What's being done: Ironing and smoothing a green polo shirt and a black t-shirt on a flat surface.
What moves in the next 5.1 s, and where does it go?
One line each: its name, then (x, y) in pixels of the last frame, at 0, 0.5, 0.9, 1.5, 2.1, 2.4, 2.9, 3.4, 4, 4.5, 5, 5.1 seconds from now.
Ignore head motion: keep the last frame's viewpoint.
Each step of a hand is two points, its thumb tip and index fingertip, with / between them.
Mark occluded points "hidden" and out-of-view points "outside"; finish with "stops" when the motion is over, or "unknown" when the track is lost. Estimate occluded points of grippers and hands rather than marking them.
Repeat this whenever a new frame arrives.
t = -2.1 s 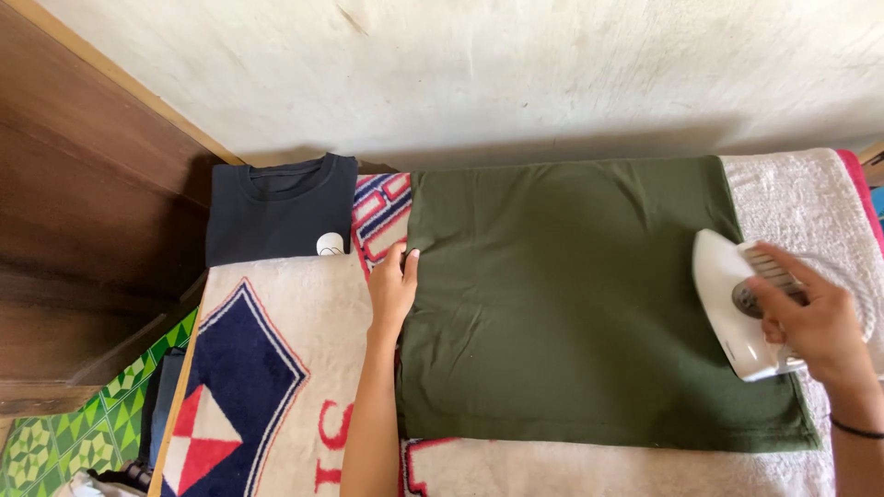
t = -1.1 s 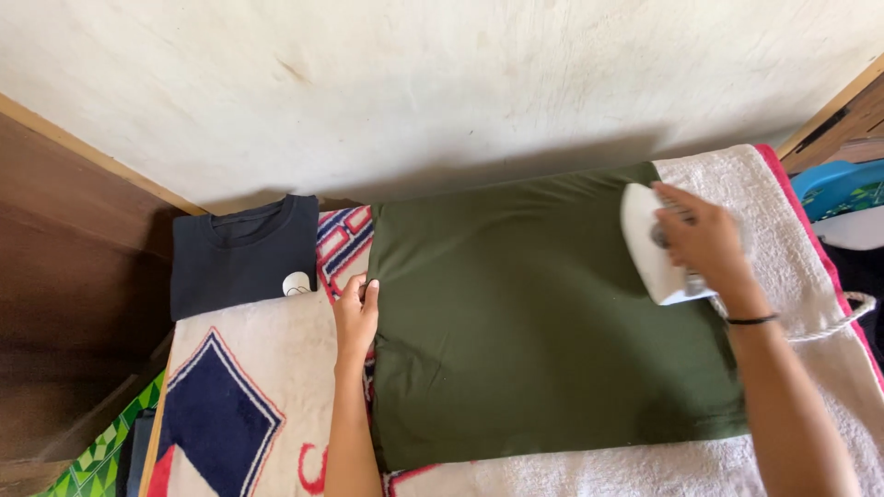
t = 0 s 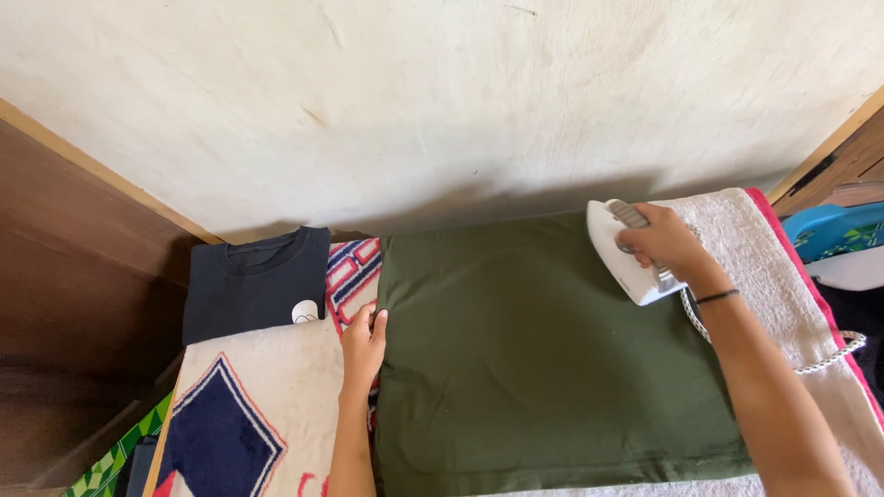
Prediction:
white corded iron: (630, 251) (588, 323) (580, 229) (526, 385) (537, 291) (505, 339) (449, 237) (442, 271) (426, 249) (428, 260) (431, 293) (427, 297)
green polo shirt: (539, 352) (546, 361) (535, 353) (539, 328) (545, 348) (542, 311) (532, 337) (541, 342) (546, 338) (547, 345) (547, 345) (552, 334)
left hand: (383, 311)/(379, 307) (382, 313)/(377, 312) (382, 314)/(378, 313) (381, 313)/(379, 310) (384, 287)/(376, 307) (386, 235)/(372, 262) (373, 230)/(373, 239) (378, 228)/(377, 233) (392, 319)/(384, 315) stops
right hand: (619, 241)/(619, 226) (593, 318)/(571, 303) (576, 216)/(573, 209) (544, 381)/(516, 372) (544, 289)/(526, 285) (517, 333)/(499, 326) (450, 219)/(444, 215) (443, 261)/(426, 249) (421, 228)/(418, 221) (423, 246)/(408, 236) (427, 278)/(421, 272) (428, 283)/(416, 274)

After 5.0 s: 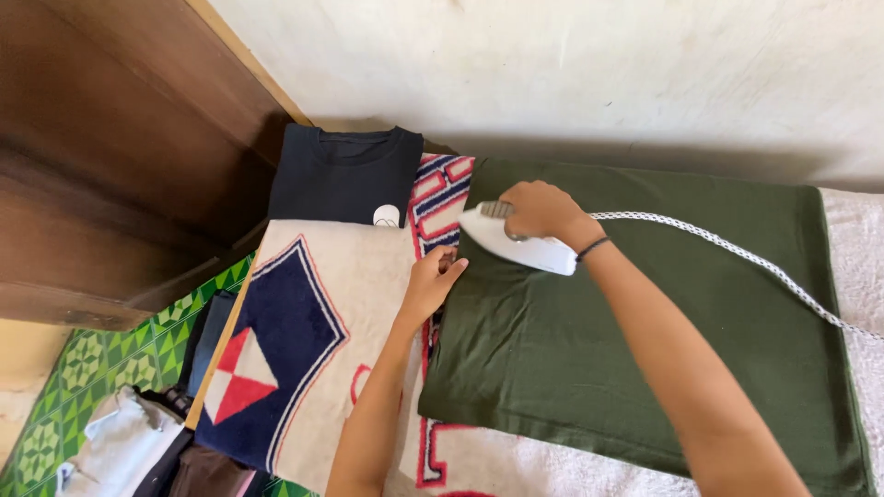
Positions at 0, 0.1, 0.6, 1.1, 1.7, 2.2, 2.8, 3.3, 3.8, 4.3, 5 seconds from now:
white corded iron: (517, 239) (511, 242) (517, 322) (540, 251) (508, 375) (638, 234) (572, 301) (517, 404) (558, 281) (496, 412) (556, 403)
green polo shirt: (628, 324) (637, 316) (657, 328) (663, 323) (656, 316) (652, 327) (648, 328) (639, 309) (655, 315) stops
left hand: (464, 261)/(458, 254) (467, 262)/(458, 254) (453, 379)/(440, 366) (451, 384)/(437, 373) (440, 389)/(425, 380) (477, 399)/(468, 372) (509, 439)/(514, 426) (448, 268)/(446, 269) (463, 263)/(457, 259) (443, 258)/(443, 254) (464, 273)/(473, 261)
right hand: (518, 222)/(511, 213) (518, 228)/(505, 214) (519, 307)/(499, 288) (545, 233)/(534, 216) (514, 376)/(498, 361) (641, 224)/(639, 202) (548, 279)/(538, 255) (496, 407)/(468, 384) (542, 262)/(532, 234) (479, 432)/(445, 408) (540, 419)/(512, 395)

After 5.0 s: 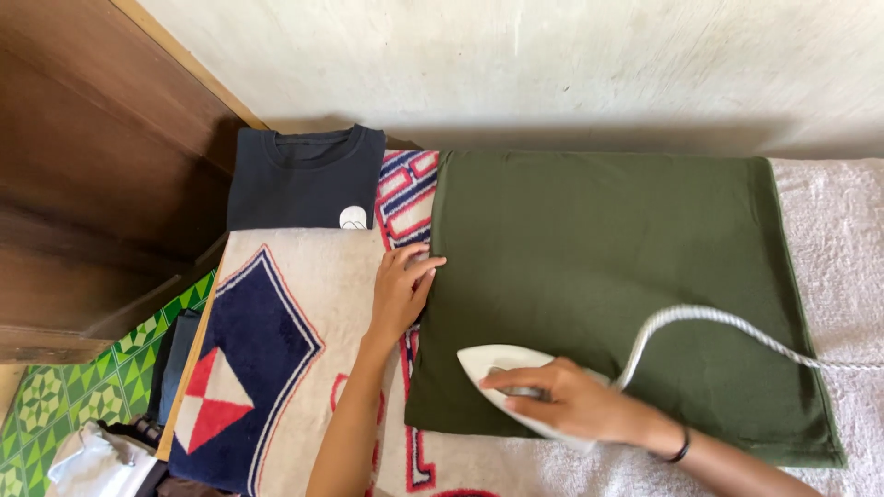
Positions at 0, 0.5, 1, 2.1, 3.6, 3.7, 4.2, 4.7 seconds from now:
white corded iron: (530, 392) (549, 203) (479, 393) (486, 390) (595, 230) (565, 224) (493, 238) (505, 408)
green polo shirt: (615, 293) (615, 293) (615, 293) (615, 293) (593, 301) (589, 301) (609, 306) (609, 306)
left hand: (431, 271)/(439, 258) (432, 272)/(440, 261) (428, 270)/(433, 258) (401, 257)/(403, 251) (441, 165)/(441, 154) (436, 165)/(437, 153) (420, 178)/(417, 165) (465, 278)/(473, 246)
right hand: (516, 410)/(488, 388) (536, 181)/(534, 152) (466, 397)/(449, 390) (483, 417)/(463, 427) (574, 215)/(557, 205) (543, 209)/(526, 198) (475, 240)/(460, 231) (505, 433)/(483, 445)

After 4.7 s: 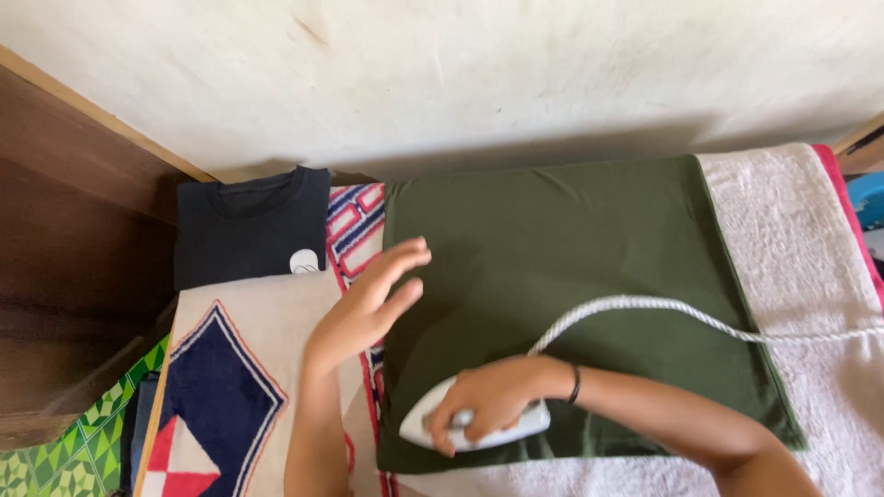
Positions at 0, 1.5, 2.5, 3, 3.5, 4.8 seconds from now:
white corded iron: (475, 413) (701, 172) (515, 381) outside outside (843, 153)
left hand: (419, 289)/(425, 255) (449, 280)/(436, 251) (430, 277)/(426, 260) (437, 282)/(429, 263) (430, 282)/(424, 264) (417, 313)/(422, 314)
right hand: (477, 439)/(457, 455) (670, 141)/(662, 128) (508, 398)/(485, 406) (785, 202)/(832, 162) (822, 172)/(876, 144) (695, 301)/(703, 299)

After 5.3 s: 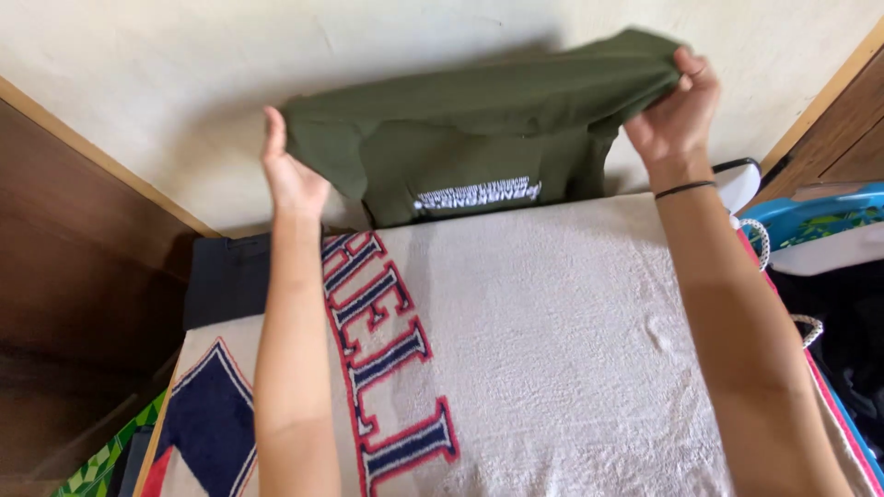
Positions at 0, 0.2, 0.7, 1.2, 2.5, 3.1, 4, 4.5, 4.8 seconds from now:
white corded iron: (732, 186) (732, 186) (732, 186) (732, 186) (732, 186) (732, 186) (713, 185) (625, 339) (602, 269)
green polo shirt: (477, 131) (480, 147) (508, 352) (515, 348) (527, 333) (523, 330) (518, 338) stops
left hand: (267, 115)/(301, 103) (200, 176)/(228, 142) (349, 455)/(365, 448) (363, 239)/(349, 252) (423, 237)/(414, 230) (450, 217)/(439, 212) (555, 347)/(552, 307) (546, 348)/(543, 310) (547, 348)/(544, 311)
right hand: (685, 52)/(655, 50) (774, 75)/(723, 31) (739, 476)/(762, 487) (594, 210)/(599, 199) (549, 201)/(566, 203) (589, 218)/(586, 206) (697, 233)/(709, 223) (640, 360)/(639, 318) (607, 263)/(608, 233)

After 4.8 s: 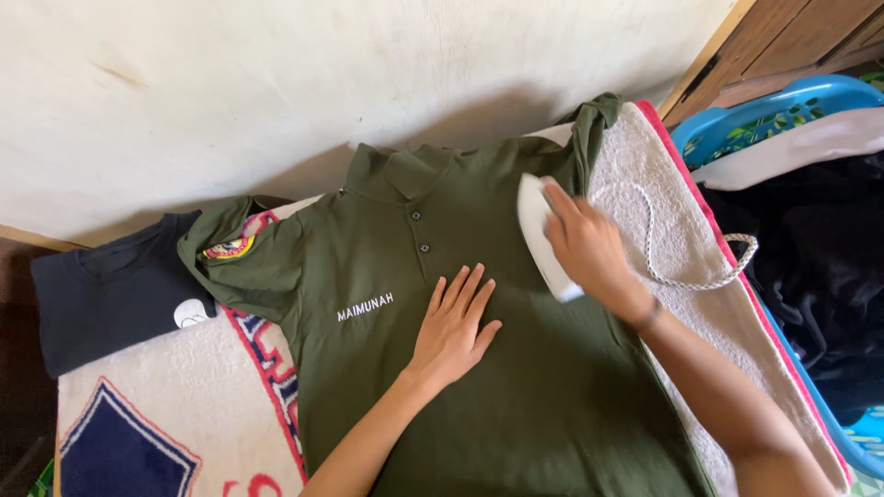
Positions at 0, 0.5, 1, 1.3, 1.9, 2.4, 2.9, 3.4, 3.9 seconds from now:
white corded iron: (552, 237) (573, 343) (506, 229) (501, 203) (507, 316) (507, 314) (478, 226) (531, 317) (564, 375)
left hand: (497, 323)/(489, 281) (493, 319)/(486, 278) (489, 315)/(475, 276) (476, 306)/(461, 270) (434, 287)/(414, 258) (432, 288)/(414, 257) (432, 290)/(425, 256) stops
right hand: (552, 218)/(550, 183) (577, 343)/(554, 308) (501, 205)/(496, 175) (491, 191)/(478, 151) (511, 316)/(477, 286) (503, 312)/(465, 280) (478, 205)/(462, 173) (543, 324)/(502, 310) (577, 389)/(540, 363)

